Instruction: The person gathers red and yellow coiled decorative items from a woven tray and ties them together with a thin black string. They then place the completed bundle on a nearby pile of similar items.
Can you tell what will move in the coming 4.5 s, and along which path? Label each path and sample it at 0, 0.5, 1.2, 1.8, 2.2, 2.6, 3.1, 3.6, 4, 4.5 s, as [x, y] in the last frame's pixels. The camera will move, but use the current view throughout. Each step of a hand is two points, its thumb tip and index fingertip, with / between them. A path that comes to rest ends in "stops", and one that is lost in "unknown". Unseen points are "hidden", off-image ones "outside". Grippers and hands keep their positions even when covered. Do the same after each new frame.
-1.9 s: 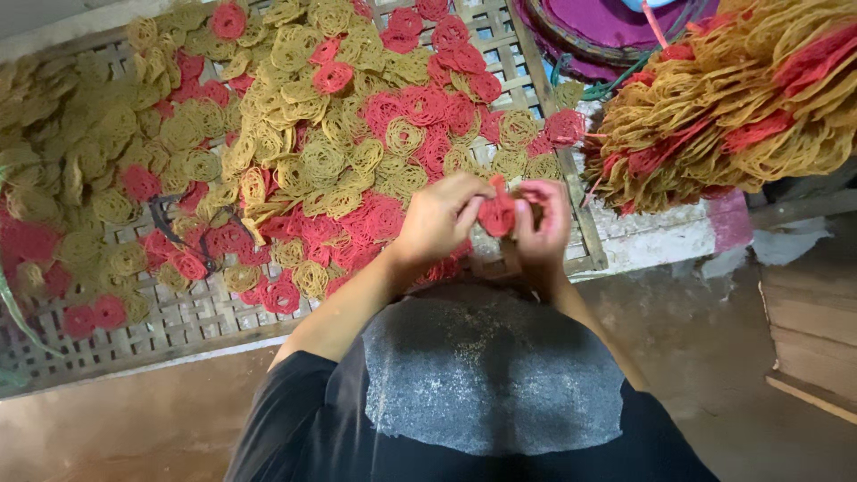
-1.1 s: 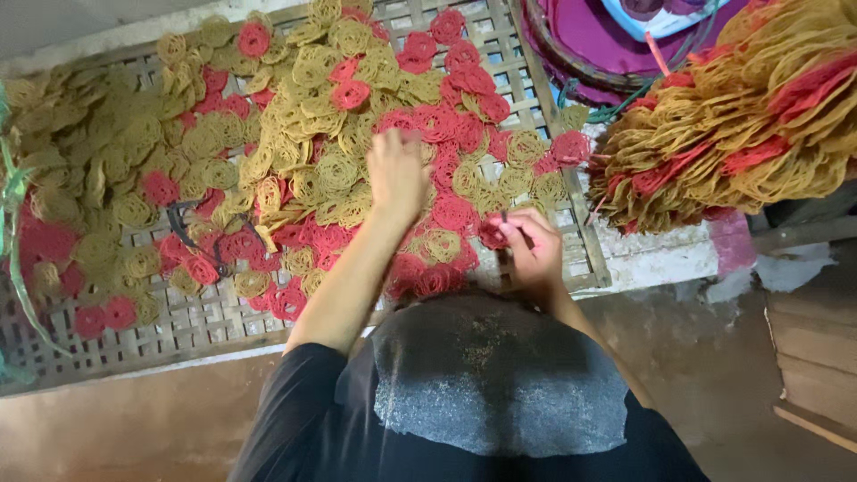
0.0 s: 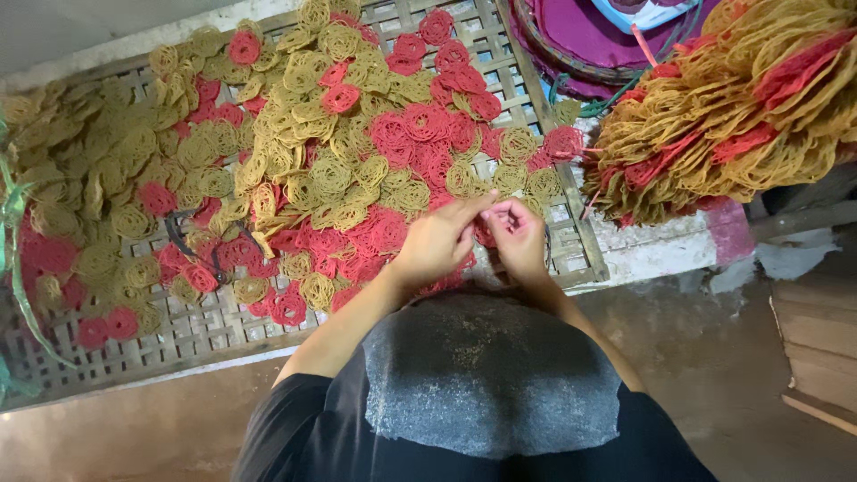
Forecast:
yellow coil: [479, 205] [472, 214] [494, 234] hidden hidden hidden hidden hidden hidden hidden
yellow coil: [463, 179] [463, 179] [465, 179] [466, 179] [472, 197] [474, 199] [483, 200] [490, 214] [489, 229] hidden
left hand: [468, 229]/[491, 194] [469, 219]/[477, 197] [488, 206]/[502, 187] [452, 167]/[452, 162] [459, 190]/[460, 185] [462, 195]/[460, 187] [472, 212]/[468, 205] [474, 214]/[484, 207] [433, 196]/[458, 173] [413, 180]/[419, 169]
right hand: [485, 212]/[485, 213] [487, 218]/[491, 221] [505, 215]/[491, 217] [493, 215]/[491, 213] [487, 213]/[491, 213] [489, 214]/[492, 213] [485, 214]/[489, 214] [508, 211]/[510, 198] [508, 214]/[498, 218] [485, 215]/[485, 214]

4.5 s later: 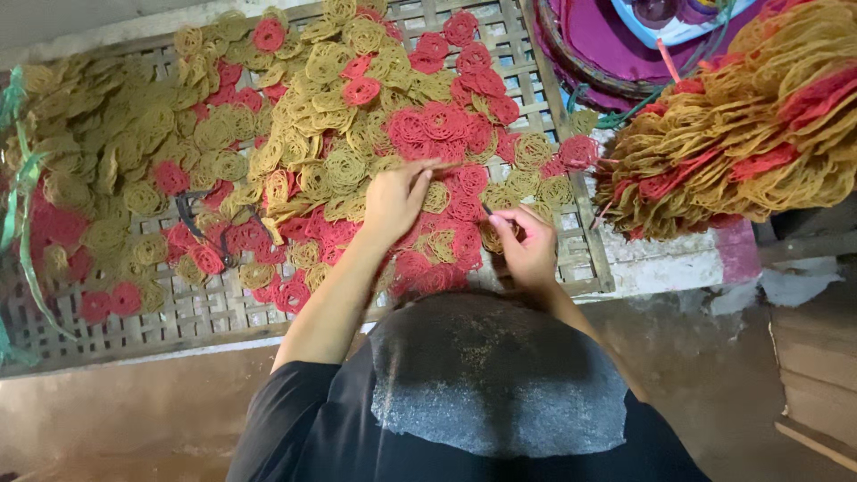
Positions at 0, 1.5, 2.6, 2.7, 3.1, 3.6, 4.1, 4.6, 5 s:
yellow coil: [434, 195] [485, 196] [459, 212] [457, 211] [481, 203] [479, 196] [487, 198] [495, 214] [494, 233]
left hand: [424, 179]/[431, 168] [466, 207]/[477, 187] [440, 199]/[450, 184] [439, 199]/[447, 184] [419, 184]/[391, 137] [466, 210]/[473, 180] [476, 219]/[485, 190] [482, 216]/[491, 208] [411, 177]/[414, 141]
right hand: [494, 218]/[494, 217] [486, 213]/[480, 219] [472, 223]/[475, 226] [471, 222]/[474, 223] [491, 211]/[485, 213] [486, 211]/[487, 218] [484, 209]/[484, 218] [516, 215]/[521, 196] [507, 217]/[499, 214]

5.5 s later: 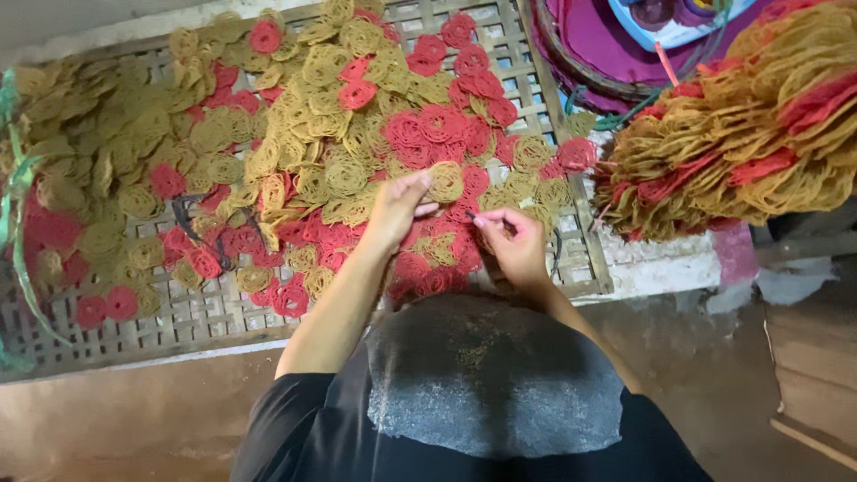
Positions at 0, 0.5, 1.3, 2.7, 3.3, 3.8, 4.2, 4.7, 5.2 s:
yellow coil: [445, 181] [466, 189] [480, 205] hidden hidden hidden hidden hidden hidden
yellow coil: hidden hidden hidden [451, 188] [464, 194] [471, 197] [469, 200] stops
left hand: [427, 174]/[444, 169] [455, 200]/[467, 182] [469, 211]/[479, 199] [440, 189]/[454, 186] [458, 207]/[467, 187] [462, 210]/[475, 188] [462, 213]/[473, 189] [467, 219]/[475, 196] [465, 227]/[474, 193]

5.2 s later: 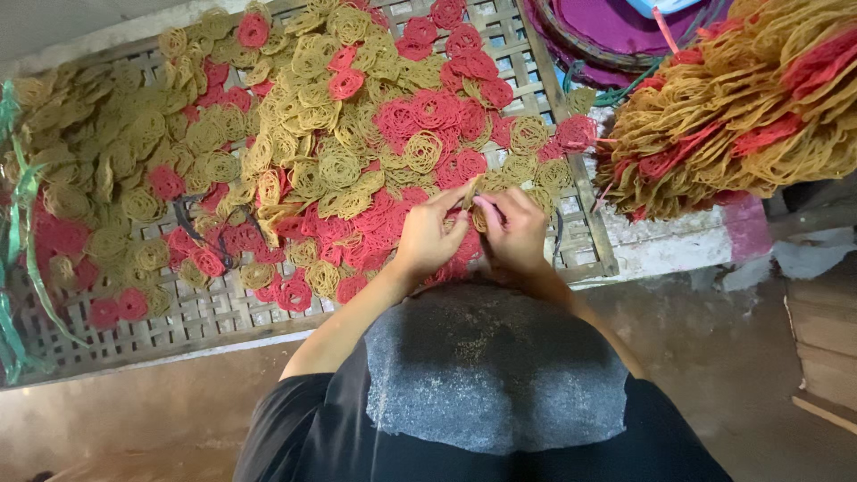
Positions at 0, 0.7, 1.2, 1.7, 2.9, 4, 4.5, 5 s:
yellow coil: [471, 191] [472, 189] [478, 208] [485, 220] hidden hidden hidden hidden
yellow coil: [422, 150] [422, 150] [422, 150] [422, 150] [422, 150] [422, 150] [428, 150] [456, 176]
left hand: [464, 214]/[472, 180] [457, 209]/[467, 185] [468, 200]/[470, 198] [473, 201]/[475, 183] [458, 213]/[466, 189] [469, 200]/[474, 193] [417, 166]/[423, 138] [448, 182]/[456, 167]
right hand: [481, 200]/[483, 198] [481, 198]/[487, 196] [492, 210]/[488, 204] [494, 202]/[486, 204] [475, 208]/[477, 210] [509, 200]/[499, 186] [496, 204]/[490, 202] [482, 197]/[484, 199]

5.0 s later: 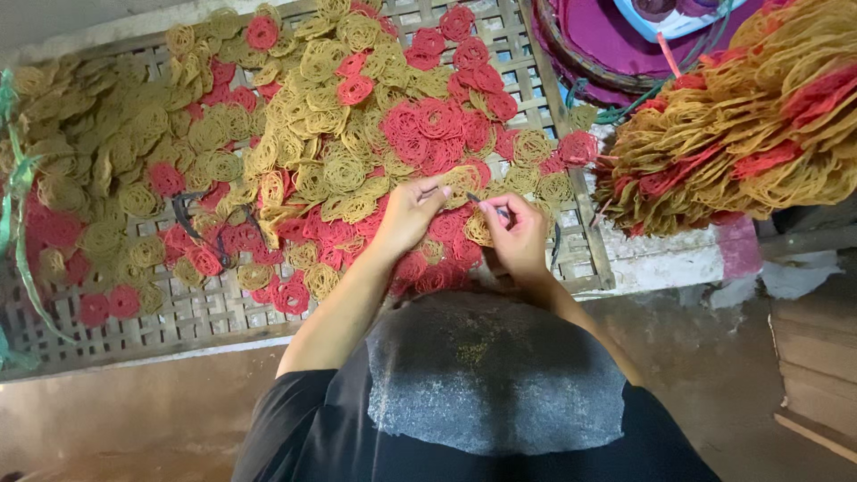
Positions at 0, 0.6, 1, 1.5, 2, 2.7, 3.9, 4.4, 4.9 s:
yellow coil: [458, 185] [479, 199] [490, 220] [488, 229] hidden hidden hidden hidden hidden
yellow coil: hidden hidden hidden hidden [357, 161] [463, 202] [487, 226] hidden hidden
red coil: hidden hidden hidden hidden hidden hidden [440, 207] [455, 190] [471, 212]
left hand: [449, 191]/[458, 176] [463, 210]/[482, 189] [477, 203]/[487, 196] [359, 170]/[335, 151] [363, 163]/[362, 155] [454, 207]/[450, 200] [442, 210]/[432, 198] [444, 196]/[455, 176] [459, 202]/[474, 191]
right hand: [483, 206]/[485, 209] [486, 207]/[490, 211] [517, 206]/[516, 188] [498, 216]/[492, 210] [473, 219]/[473, 215] [471, 214]/[470, 215] [501, 210]/[493, 210] [472, 213]/[472, 220] [501, 201]/[498, 188]

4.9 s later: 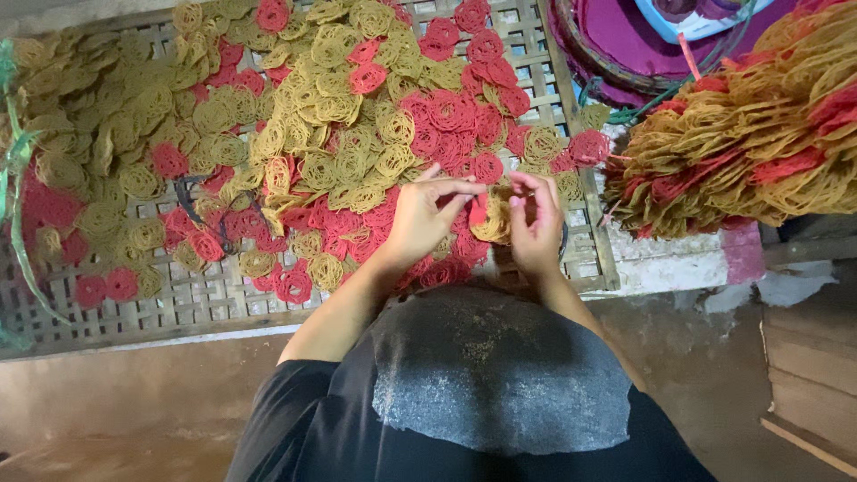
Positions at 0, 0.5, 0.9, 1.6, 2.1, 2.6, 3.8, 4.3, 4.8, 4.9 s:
thin black string with threaded coils: [493, 217] [499, 220] [489, 221] [481, 223] [476, 218] [509, 219] [489, 228] [515, 214] [481, 181] [488, 187]
red coil: [478, 208] [495, 220] [487, 224] hidden hidden hidden hidden hidden hidden hidden
red coil: hidden [455, 183] [460, 183] [474, 184] [476, 218] [512, 219] hidden hidden hidden hidden
clump of yellow coils: hidden hidden hidden hidden hidden hidden [395, 164] [384, 160] [445, 202] [450, 205]
left hand: [466, 197]/[482, 186] [471, 206]/[465, 174] [458, 187]/[462, 168] [467, 198]/[479, 177] [451, 203]/[461, 199] [504, 201]/[517, 197] [485, 215]/[490, 204] [367, 184]/[365, 173] [418, 187]/[433, 176] [425, 192]/[440, 184]
right hand: [509, 198]/[506, 184] [519, 207]/[510, 205] [500, 211]/[494, 211] [485, 206]/[481, 213] [574, 196]/[572, 189] [554, 234]/[556, 233] [484, 240]/[485, 210] [522, 213]/[512, 221] [467, 194]/[466, 178] [468, 196]/[466, 186]

